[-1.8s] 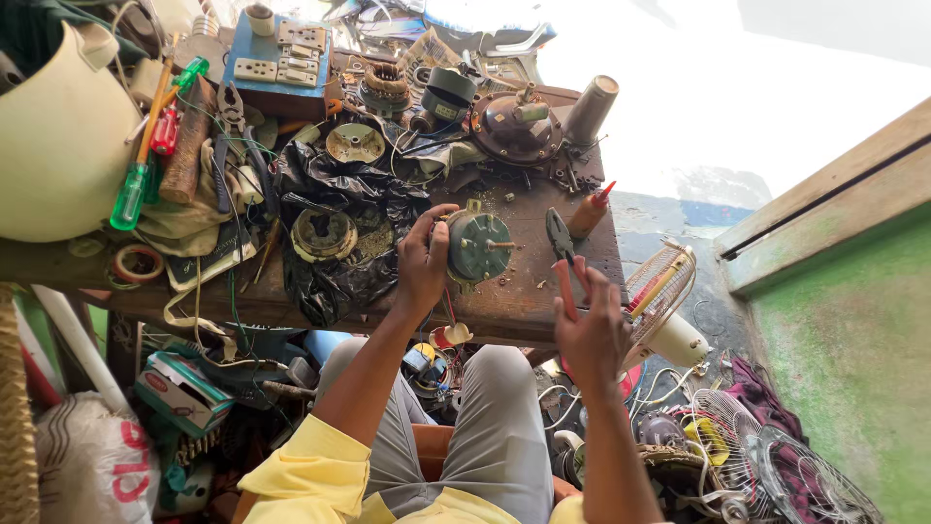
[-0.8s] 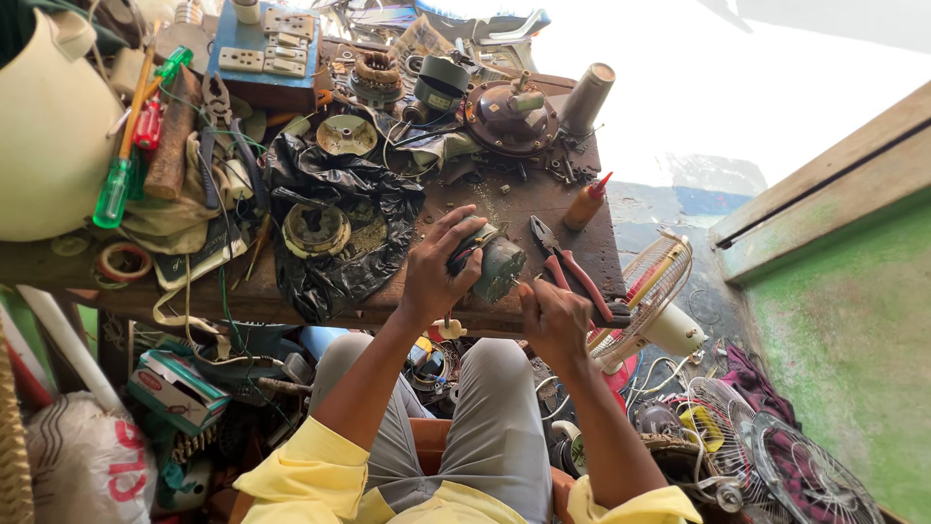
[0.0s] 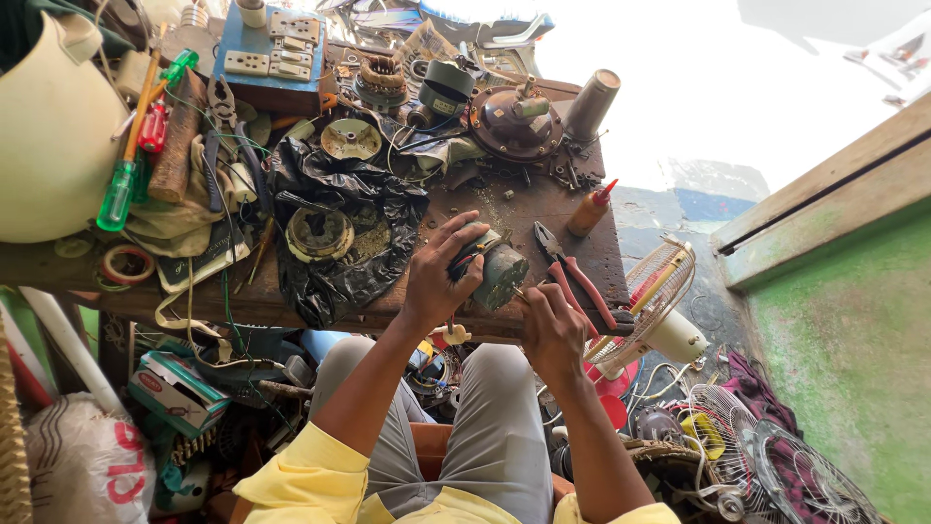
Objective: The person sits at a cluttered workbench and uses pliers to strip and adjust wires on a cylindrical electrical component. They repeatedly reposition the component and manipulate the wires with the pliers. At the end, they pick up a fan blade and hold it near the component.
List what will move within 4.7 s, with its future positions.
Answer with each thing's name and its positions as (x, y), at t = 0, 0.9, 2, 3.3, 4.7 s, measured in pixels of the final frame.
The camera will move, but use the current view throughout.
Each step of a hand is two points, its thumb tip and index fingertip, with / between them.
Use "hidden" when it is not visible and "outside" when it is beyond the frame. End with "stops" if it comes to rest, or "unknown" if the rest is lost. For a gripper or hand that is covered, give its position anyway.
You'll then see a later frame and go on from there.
red-handled pliers: (567, 271) (567, 271) (567, 271) (567, 271) (579, 289)
right hand: (526, 302)/(530, 296) (520, 301)/(529, 301) (524, 309)/(525, 293) (535, 318)/(529, 295) (588, 323)/(580, 334)

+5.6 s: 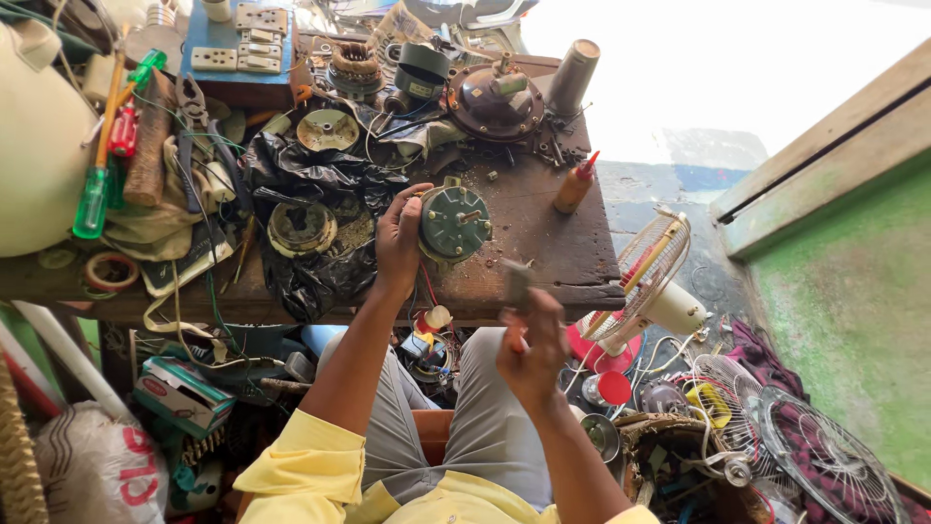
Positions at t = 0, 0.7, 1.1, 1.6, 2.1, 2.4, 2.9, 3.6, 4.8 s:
dark green cylindrical fan motor: (454, 223) (452, 225) (463, 233) (478, 255) stops
red-handled pliers: (516, 309) (510, 274) (548, 261) (555, 254) stops
left hand: (415, 200)/(431, 189) (413, 202)/(430, 190) (428, 211)/(438, 194) (458, 239)/(460, 209) (467, 242)/(465, 210) (465, 243)/(465, 211) stops
right hand: (523, 320)/(527, 292) (524, 315)/(522, 258) (548, 296)/(564, 249) (504, 277)/(512, 274) (514, 271)/(522, 291) (503, 289)/(521, 278) (501, 287)/(518, 283) (516, 280)/(515, 270) (502, 286)/(514, 278)

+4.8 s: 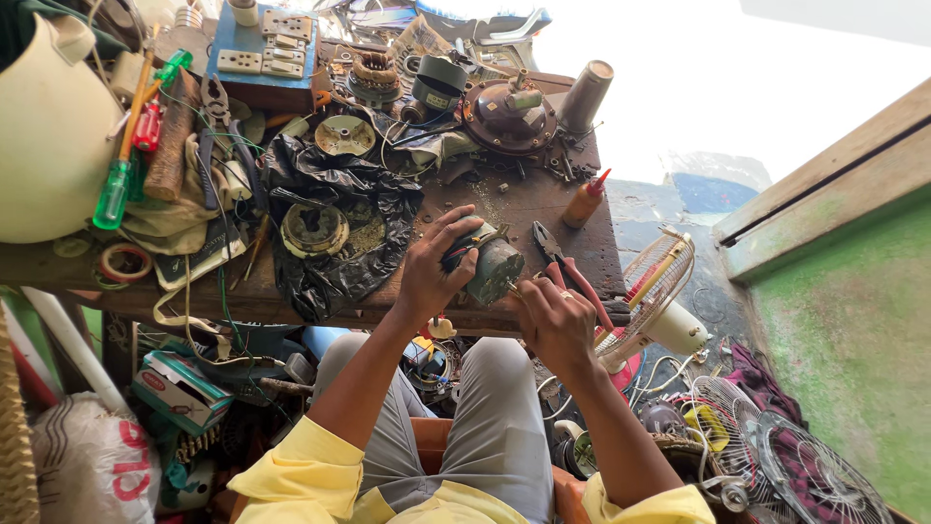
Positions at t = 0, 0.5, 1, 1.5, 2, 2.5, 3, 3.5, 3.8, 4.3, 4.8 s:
dark green cylindrical fan motor: (492, 268) (477, 253) (450, 221) (443, 220) (445, 221) (442, 221) (441, 217) (468, 232) (473, 240) stops
red-handled pliers: (563, 268) (558, 268) (562, 262) (554, 292) (462, 287) (486, 288) (462, 271) (501, 278) (504, 275) (507, 273) (549, 252)
left hand: (475, 253)/(477, 220) (451, 229)/(461, 209) (407, 203)/(416, 185) (443, 192)/(461, 179) (461, 195)/(450, 167) (459, 195)/(435, 189) (451, 209)/(451, 166) (486, 216)/(460, 174) (483, 209)/(493, 195) (489, 215)/(461, 208) (480, 214)/(483, 201)
right hand: (514, 298)/(527, 290) (542, 289)/(554, 287) (552, 290)/(571, 288) (554, 322)/(547, 312) (433, 310)/(456, 308) (456, 302)/(476, 303) (436, 298)/(450, 286) (474, 307)/(489, 302) (474, 300)/(489, 296) (486, 305)/(504, 296) (546, 292)/(570, 240)

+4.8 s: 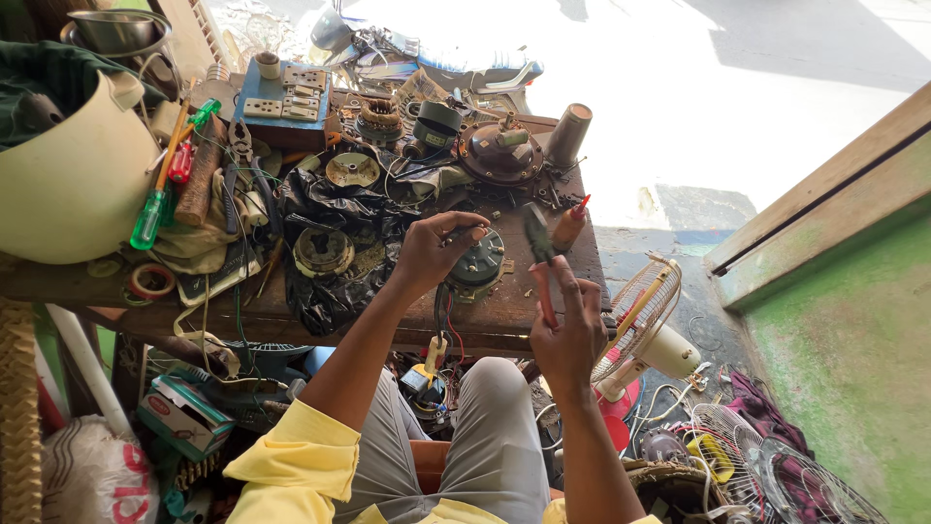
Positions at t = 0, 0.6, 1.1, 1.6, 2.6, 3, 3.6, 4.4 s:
red-handled pliers: (545, 268) (523, 297) (496, 306) (547, 294) (515, 318) (512, 321) (541, 282) (530, 288)
left hand: (481, 235)/(484, 223) (490, 240)/(471, 228) (459, 201)/(486, 217) (484, 240)/(494, 227) (486, 241)/(485, 233) (495, 246)/(477, 209) (490, 234)/(466, 237) (469, 224)/(488, 226)
right hand: (544, 306)/(564, 256) (520, 334)/(535, 284) (526, 356)/(508, 296) (535, 332)/(561, 283) (479, 336)/(511, 315) (481, 327)/(506, 315) (536, 311)/(561, 260) (535, 322)/(544, 261)

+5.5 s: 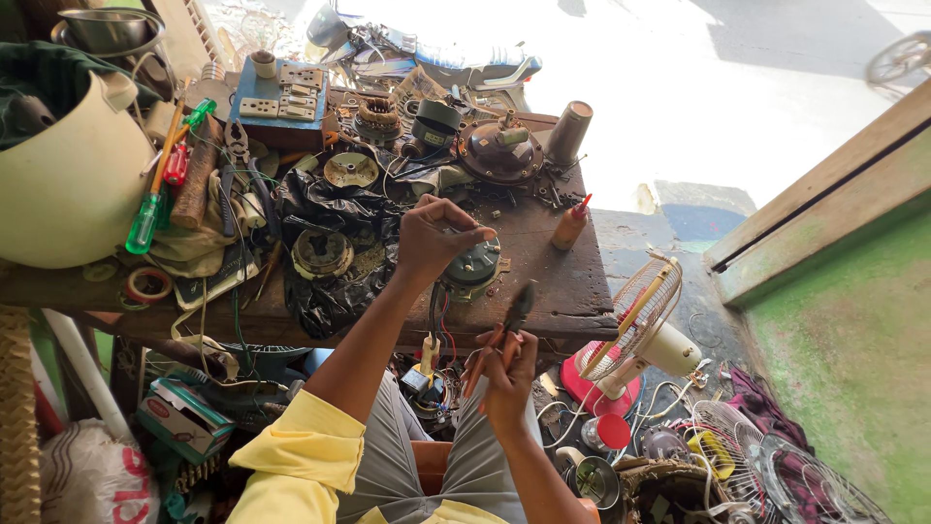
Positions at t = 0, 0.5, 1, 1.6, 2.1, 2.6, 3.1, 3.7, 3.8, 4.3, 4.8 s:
red-handled pliers: (502, 336) (491, 346) (555, 302) (558, 299) stops
left hand: (487, 237)/(471, 227) (482, 238)/(494, 230) (491, 248)/(473, 230) (501, 262)/(479, 194) (502, 275)/(471, 185) (495, 283)/(472, 182) (496, 290)/(477, 183) (496, 290)/(477, 183) (494, 289)/(476, 185) (498, 297)/(481, 187) (498, 299)/(481, 189)
right hand: (489, 351)/(502, 336) (474, 350)/(487, 343) (543, 312)/(558, 296) (499, 244)/(495, 217) (481, 234)/(466, 215) (471, 240)/(471, 233) (465, 241)/(472, 232) (474, 242)/(470, 231) (475, 247)/(467, 227) (481, 239)/(481, 234) (476, 242)/(470, 233)

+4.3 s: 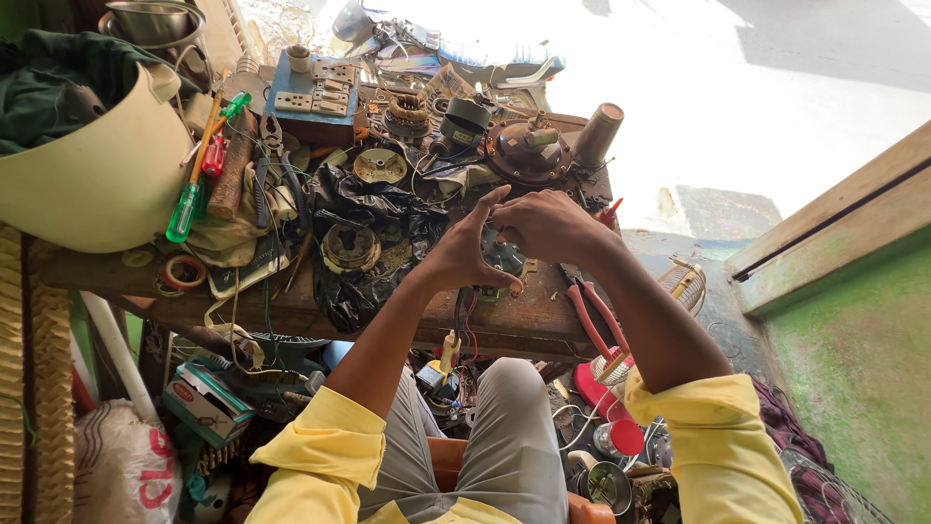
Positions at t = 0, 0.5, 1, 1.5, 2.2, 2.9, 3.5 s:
dark green cylindrical fan motor: (499, 266) (499, 265) (496, 266) (496, 266) (498, 269) (498, 267) (328, 252)
left hand: (518, 295)/(504, 185) (518, 296)/(504, 187) (516, 294)/(505, 187) (515, 294)/(505, 188) (517, 296)/(505, 188) (515, 293)/(506, 187) (335, 224)/(334, 205)
right hand: (502, 236)/(503, 231) (498, 240)/(491, 230) (493, 243)/(491, 231) (490, 242)/(487, 231) (494, 245)/(507, 231) (491, 237)/(508, 235) (456, 316)/(451, 290)

